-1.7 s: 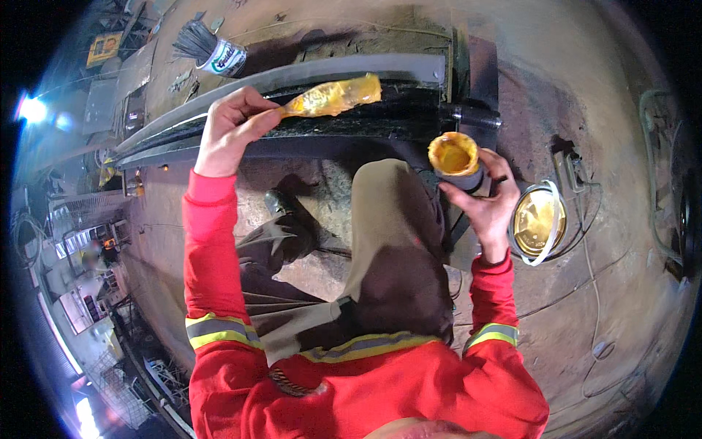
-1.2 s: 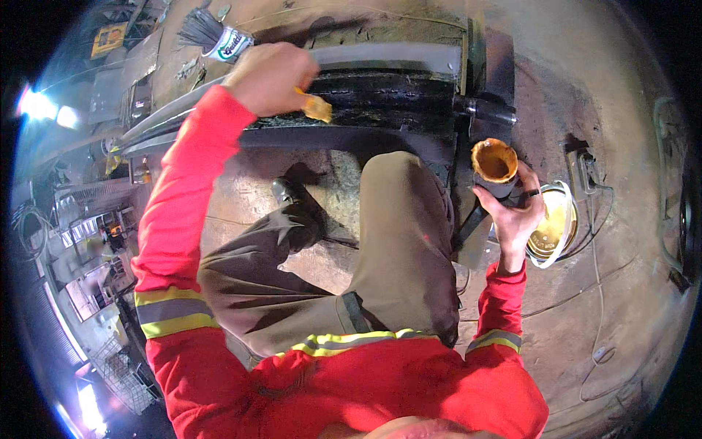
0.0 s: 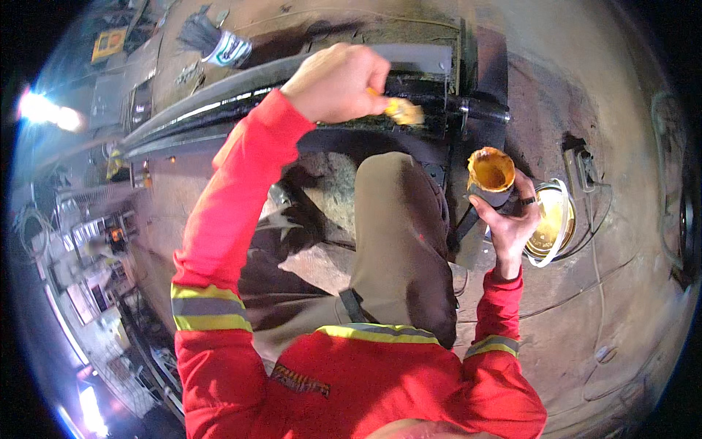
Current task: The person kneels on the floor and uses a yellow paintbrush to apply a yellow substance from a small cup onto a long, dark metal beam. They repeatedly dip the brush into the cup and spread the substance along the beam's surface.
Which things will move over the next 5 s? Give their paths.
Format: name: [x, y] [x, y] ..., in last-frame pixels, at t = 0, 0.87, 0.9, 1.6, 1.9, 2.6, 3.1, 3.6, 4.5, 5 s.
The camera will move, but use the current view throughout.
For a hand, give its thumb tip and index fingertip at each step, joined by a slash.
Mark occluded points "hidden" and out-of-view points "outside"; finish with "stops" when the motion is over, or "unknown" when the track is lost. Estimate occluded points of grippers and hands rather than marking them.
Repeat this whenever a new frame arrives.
yellow paintbrush: [392, 106] [376, 99] [383, 94] [268, 65] [156, 181] [225, 164] [229, 154] [228, 155] [228, 156] [219, 157]
small dark cup with yellow-coated rim: [490, 176] [491, 177] [490, 175] [494, 173] [493, 172] [459, 173] [293, 181] [321, 164] [317, 156] [339, 160]
long dark finned metal beam: [269, 99] [269, 99] [269, 99] [269, 99] [269, 99] [269, 99] [252, 102] [253, 103] [254, 105] [259, 111]
left hand: [382, 107]/[367, 92] [362, 96]/[364, 87] [371, 100]/[373, 92] [243, 91]/[244, 72] [162, 182]/[170, 174] [239, 158]/[249, 170] [236, 144]/[246, 150] [238, 139]/[246, 155] [238, 142]/[244, 156] [232, 141]/[235, 156]
right hand: [474, 197]/[504, 168] [472, 197]/[503, 169] [472, 197]/[503, 169] [473, 195]/[505, 169] [474, 188]/[505, 168] [438, 192]/[481, 166] [295, 207]/[293, 167] [308, 184]/[326, 151] [304, 176]/[324, 142] [319, 186]/[359, 139]

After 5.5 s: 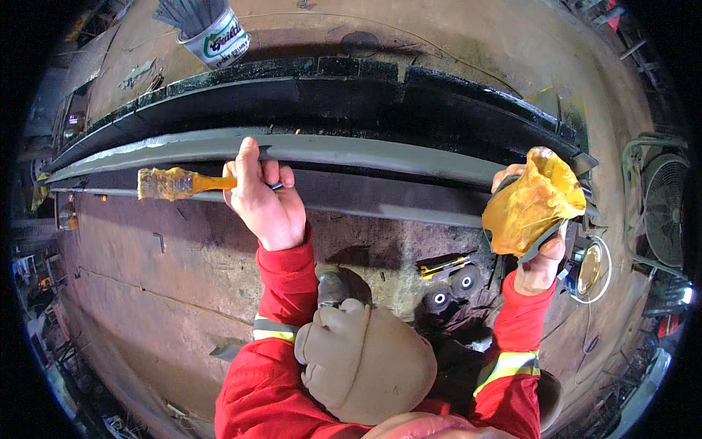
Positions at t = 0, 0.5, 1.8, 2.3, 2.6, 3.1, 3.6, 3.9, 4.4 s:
yellow paintbrush: [197, 183] [194, 158] [536, 248] [524, 223] [573, 265] [552, 256] [533, 249] [530, 229] [542, 189]
small dark cup with yellow-coated rim: [533, 204] [503, 206] [558, 248] [554, 237] [561, 245] [566, 265] [539, 258] [556, 241] [555, 225]
long dark finned metal beam: [291, 134] [374, 203] stops
left hand: [245, 139]/[245, 166] [236, 153]/[241, 178] [520, 261]/[525, 244] [499, 231]/[508, 215] [548, 264]/[570, 254] [550, 300]/[563, 293] [528, 255]/[529, 245] [517, 239]/[513, 222] [518, 210]/[514, 195]
right hand: [551, 244]/[536, 155] [493, 254]/[508, 171] [546, 277]/[570, 237] [540, 266]/[567, 224] [548, 268]/[578, 230] [545, 276]/[572, 243] [534, 276]/[560, 245] [544, 267]/[570, 229] [548, 260]/[559, 215]

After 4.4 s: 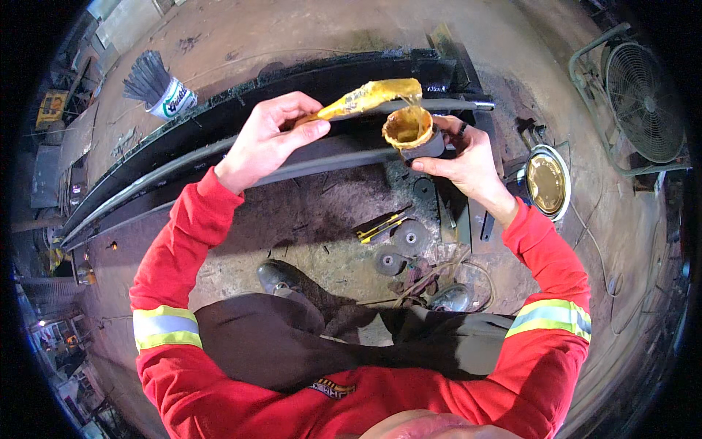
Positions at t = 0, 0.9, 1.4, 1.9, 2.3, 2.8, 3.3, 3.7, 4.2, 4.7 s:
yellow paintbrush: [346, 105] [292, 103] [270, 109] [264, 111] [360, 81] [264, 115] [320, 87] [277, 102] [300, 88] [316, 94]
small dark cup with yellow-coated rim: [414, 134] [432, 123] [485, 69] [514, 73] [524, 74] [528, 81] [531, 77] [523, 77] [528, 79] [520, 83]
left hand: [322, 130]/[322, 122] [276, 115]/[268, 115] [270, 121]/[258, 131] [262, 129]/[251, 135] [358, 98]/[340, 104] [266, 133]/[252, 142] [311, 103]/[293, 107] [277, 115]/[258, 124] [299, 104]/[281, 111] [308, 104]/[291, 110]
right hand: [416, 167]/[424, 125] [428, 151]/[437, 109] [479, 93]/[491, 64] [509, 92]/[520, 66] [519, 94]/[530, 68] [522, 100]/[532, 75] [523, 98]/[534, 75] [518, 96]/[528, 74] [524, 95]/[534, 72] [513, 103]/[524, 72]

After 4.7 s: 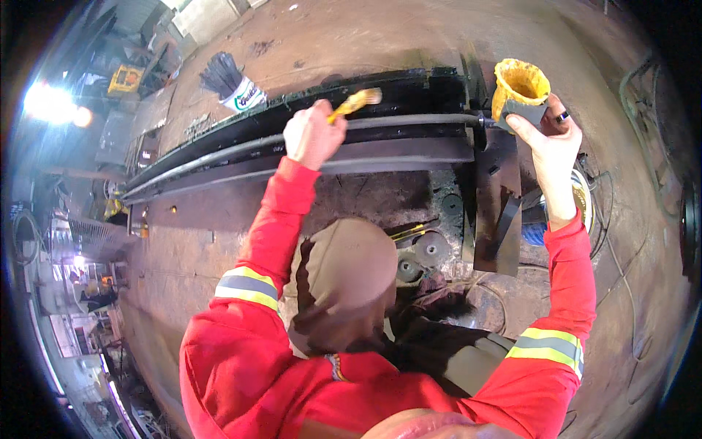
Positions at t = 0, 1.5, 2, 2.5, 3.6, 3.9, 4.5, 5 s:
yellow paintbrush: [348, 106] [246, 115] [249, 118] hidden [320, 127] [272, 95] [265, 131] [318, 116]
small dark cup with yellow-coated rim: [520, 94] [395, 110] [391, 148] [398, 166] [390, 144] [400, 138] [428, 118] [422, 118]
left hand: [340, 115]/[327, 118] [250, 128]/[240, 132] [231, 130]/[222, 121] [334, 184]/[332, 175] [305, 145]/[299, 136] [260, 126]/[259, 121] [261, 142]/[255, 148] [309, 124]/[301, 129]
right hand: [509, 115]/[527, 84] [398, 140]/[398, 95] [398, 176]/[391, 123] [394, 196]/[379, 151] [392, 174]/[398, 130] [400, 168]/[409, 128] [419, 149]/[431, 109] [415, 148]/[427, 106]

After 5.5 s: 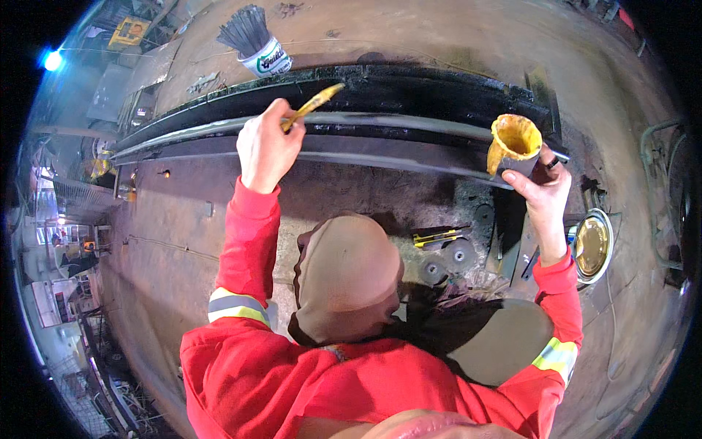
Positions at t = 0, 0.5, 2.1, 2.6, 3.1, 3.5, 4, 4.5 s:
yellow paintbrush: [309, 105] [305, 110] [424, 94] [489, 105] [546, 231] [501, 227] [480, 197] [486, 157]
small dark cup with yellow-coated rim: [514, 145] [512, 147] [574, 218] [547, 215] [527, 231] [498, 233] [506, 218] [518, 203]
left hand: [300, 116]/[291, 117] [300, 116]/[289, 113] [404, 107]/[414, 102] [469, 108]/[478, 102] [506, 227]/[515, 225] [483, 216]/[497, 217] [461, 204]/[466, 186] [462, 168]/[461, 146]
right hand: [503, 176]/[518, 135] [502, 174]/[518, 133] [553, 235]/[580, 211] [528, 233]/[558, 200] [515, 251]/[535, 209] [498, 255]/[510, 216] [501, 246]/[523, 206] [510, 231]/[528, 201]

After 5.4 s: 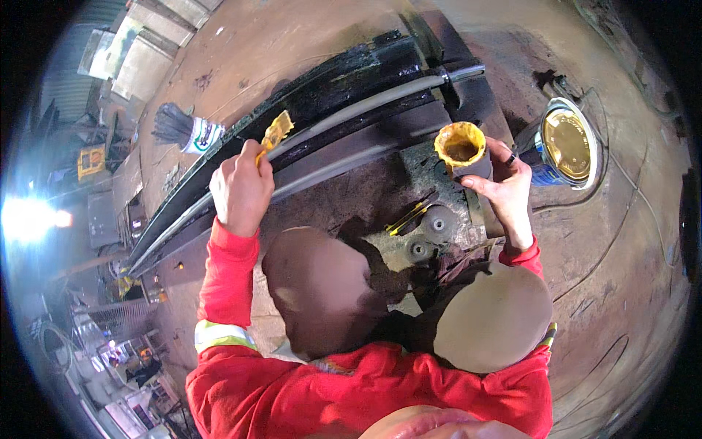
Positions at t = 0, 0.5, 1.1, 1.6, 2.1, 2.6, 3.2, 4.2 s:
yellow paintbrush: [271, 139] [358, 92] [326, 95] [351, 82] [362, 76] [352, 76] [365, 76] [368, 85]
small dark cup with yellow-coated rim: [463, 151] [478, 161] [471, 165] [467, 172] [467, 167] [471, 170] [477, 172] [470, 172]
left hand: [265, 155]/[260, 155] [352, 102]/[345, 98] [310, 117]/[310, 110] [334, 107]/[333, 100] [340, 91]/[341, 84] [325, 92]/[333, 86] [339, 105]/[352, 94] [342, 93]/[361, 82]
right hand: [461, 184]/[475, 143] [475, 195]/[489, 150] [470, 200]/[484, 155] [465, 205]/[478, 159] [465, 202]/[478, 157] [469, 204]/[484, 157] [474, 203]/[489, 159] [465, 207]/[482, 159]

